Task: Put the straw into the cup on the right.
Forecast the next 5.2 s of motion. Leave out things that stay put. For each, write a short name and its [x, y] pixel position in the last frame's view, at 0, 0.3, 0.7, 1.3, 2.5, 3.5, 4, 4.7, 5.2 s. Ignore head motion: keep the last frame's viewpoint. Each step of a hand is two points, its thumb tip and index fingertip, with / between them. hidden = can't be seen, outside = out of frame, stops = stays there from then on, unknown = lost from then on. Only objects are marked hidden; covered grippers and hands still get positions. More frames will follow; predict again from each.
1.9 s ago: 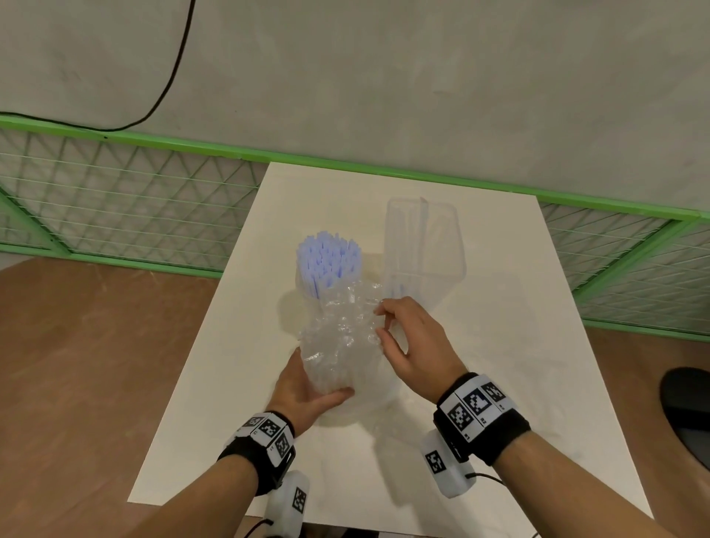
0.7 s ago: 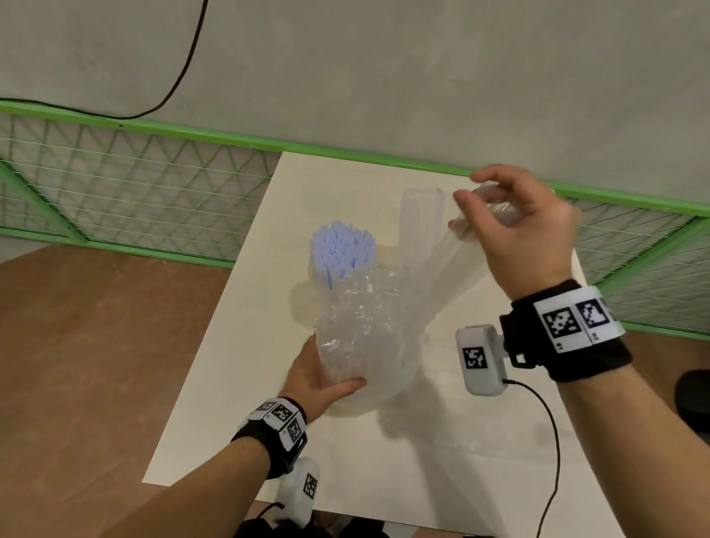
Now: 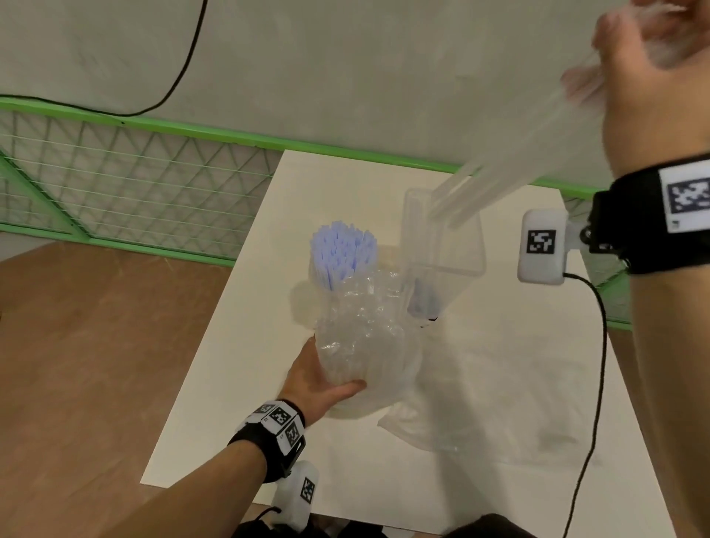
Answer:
small bunch of clear straws: [538, 139] [445, 234] [428, 246] [423, 245] hidden hidden hidden hidden hidden
small bunch of clear straws: hidden hidden hidden hidden [397, 313] [404, 314] [436, 290] [448, 244] [433, 249]
right hand: outside/[615, 21] [439, 170]/[446, 153] [423, 219]/[431, 185] [437, 200]/[409, 187] [395, 302]/[390, 290] [394, 300]/[389, 293] [438, 241]/[443, 227] [447, 200]/[451, 178] [431, 213]/[436, 185]

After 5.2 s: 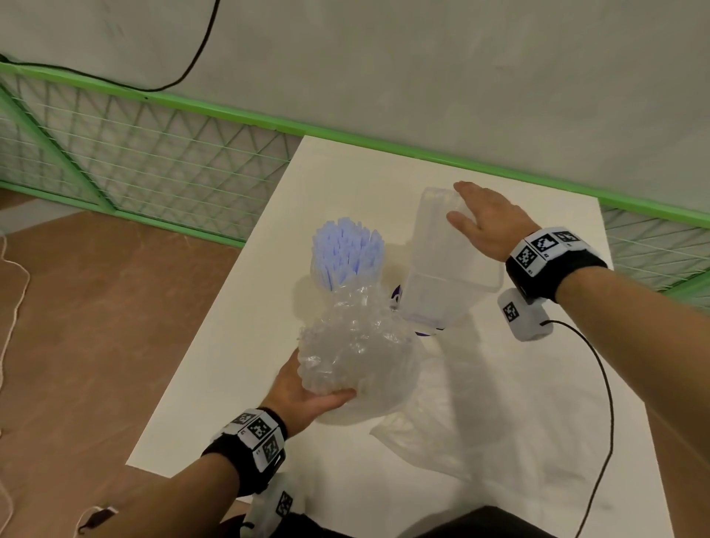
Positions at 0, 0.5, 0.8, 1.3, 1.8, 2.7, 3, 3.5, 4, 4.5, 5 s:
small bunch of clear straws: hidden hidden hidden hidden hidden [403, 360] [396, 358] [397, 358] [426, 338] [577, 191] [446, 251]
right hand: [449, 216]/[457, 185] [432, 218]/[459, 196] [442, 195]/[459, 193] [436, 198]/[440, 165] [419, 349]/[399, 300] [388, 355]/[386, 342] [384, 354]/[381, 335] [389, 339]/[384, 325] [428, 277]/[443, 261] outside/[689, 74] [445, 237]/[448, 196]

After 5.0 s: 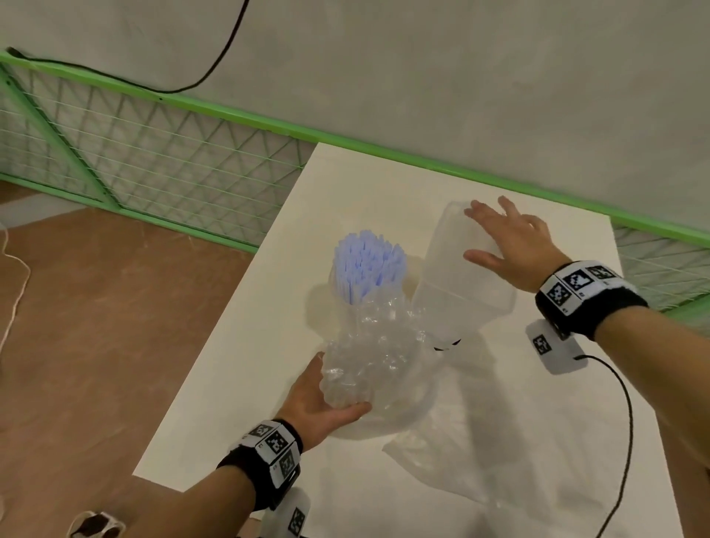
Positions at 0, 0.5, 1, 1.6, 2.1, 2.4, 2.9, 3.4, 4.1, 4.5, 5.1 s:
large bundle of clear wrapped straws: [374, 354] [374, 352] [374, 350] [372, 351] [362, 354] [358, 353] [355, 349] [355, 349] [361, 355] stops
small bunch of clear straws: hidden hidden hidden hidden [404, 381] [395, 380] [403, 379] [421, 376] [613, 205] [471, 270] hidden
right hand: [465, 253]/[469, 212] [442, 242]/[461, 204] [467, 200]/[471, 167] [406, 397]/[433, 328] [380, 384]/[391, 358] [364, 383]/[379, 358] [383, 367]/[387, 358] [391, 358]/[403, 352] outside [471, 237]/[462, 213] [445, 239]/[455, 200]

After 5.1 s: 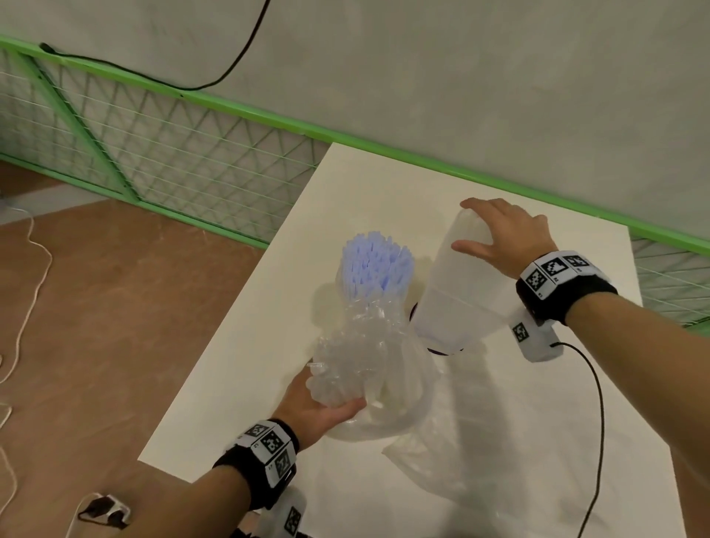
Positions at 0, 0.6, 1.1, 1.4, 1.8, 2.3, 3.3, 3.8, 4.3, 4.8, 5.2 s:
large bundle of clear wrapped straws: [361, 358] [362, 356] [362, 355] [359, 357] [356, 357] [356, 357] [358, 362] [357, 361] [358, 363] [362, 385] [368, 366]
small bunch of clear straws: hidden hidden hidden [413, 351] [419, 366] [420, 367] [534, 249] [475, 278] hidden hidden hidden
left hand: [364, 403]/[350, 372] [361, 405]/[351, 373] [365, 404]/[355, 367] [365, 405]/[354, 366] [363, 404]/[351, 368] [362, 404]/[350, 368] [365, 407]/[348, 370] [363, 407]/[350, 374] [364, 409]/[352, 372] [374, 442]/[351, 347] [373, 411]/[356, 338]
right hand: [454, 243]/[466, 204] [409, 354]/[394, 289] [386, 359]/[389, 304] [389, 352]/[393, 336] [398, 356]/[398, 341] [392, 355]/[405, 352] [546, 166]/[557, 163] [468, 249]/[469, 214] [376, 394]/[410, 303] [377, 423]/[362, 329] [379, 399]/[375, 331]

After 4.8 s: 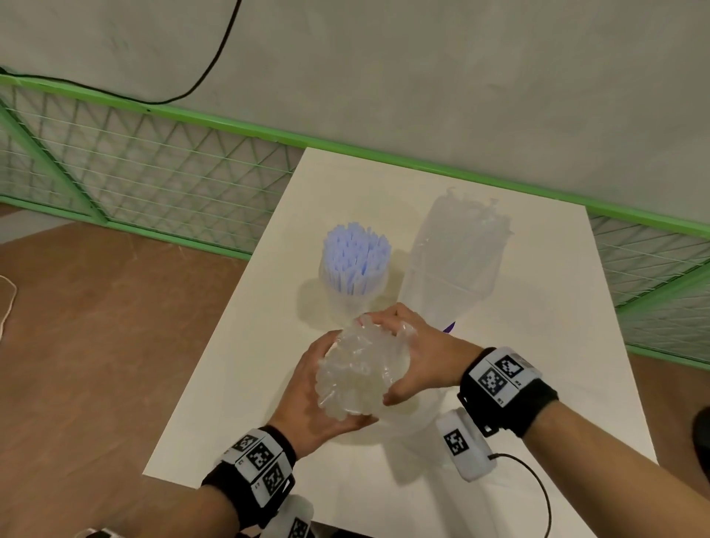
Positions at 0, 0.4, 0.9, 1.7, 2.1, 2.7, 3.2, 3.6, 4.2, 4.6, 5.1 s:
large bundle of clear wrapped straws: [363, 368] [367, 349] [369, 354] [344, 360] [346, 355] [348, 356] [351, 357] [350, 358] [351, 355] stops
small bunch of clear straws: hidden hidden hidden [396, 354] [415, 354] [532, 266] [495, 184] [487, 223] [460, 261] hidden hidden
left hand: [379, 418]/[348, 334] [376, 391]/[353, 325] [383, 399]/[357, 320] [373, 402]/[343, 328] [377, 393]/[348, 326] [371, 394]/[352, 330] [375, 394]/[352, 330] [374, 392]/[351, 329] [377, 390]/[352, 326] [376, 386]/[354, 325] [377, 383]/[353, 324]
right hand: [381, 401]/[357, 317] [381, 378]/[371, 315] [385, 387]/[378, 304] [378, 351]/[380, 338] [422, 337]/[391, 313] [563, 197]/[567, 153] [517, 103]/[515, 70] [497, 155]/[487, 127] [458, 248]/[450, 219] [425, 242]/[415, 231] [450, 229]/[462, 199]

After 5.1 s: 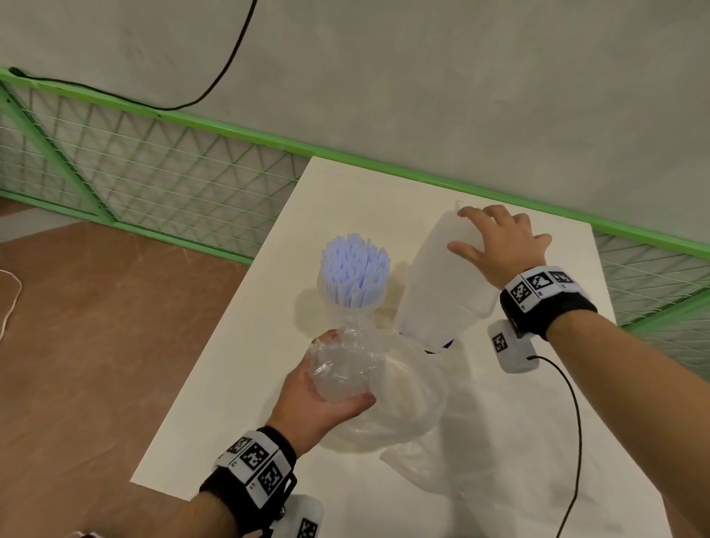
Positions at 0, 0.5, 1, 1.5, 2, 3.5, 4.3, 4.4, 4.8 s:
small bunch of clear straws: hidden hidden [391, 373] [384, 388] [415, 381] [466, 274] hidden hidden hidden
right hand: [451, 244]/[465, 215] [380, 379]/[377, 325] [376, 385]/[371, 360] [362, 388]/[372, 379] [398, 366]/[396, 351] [463, 246]/[462, 224] [371, 357]/[339, 310] [364, 357]/[338, 312] [358, 356]/[358, 337]

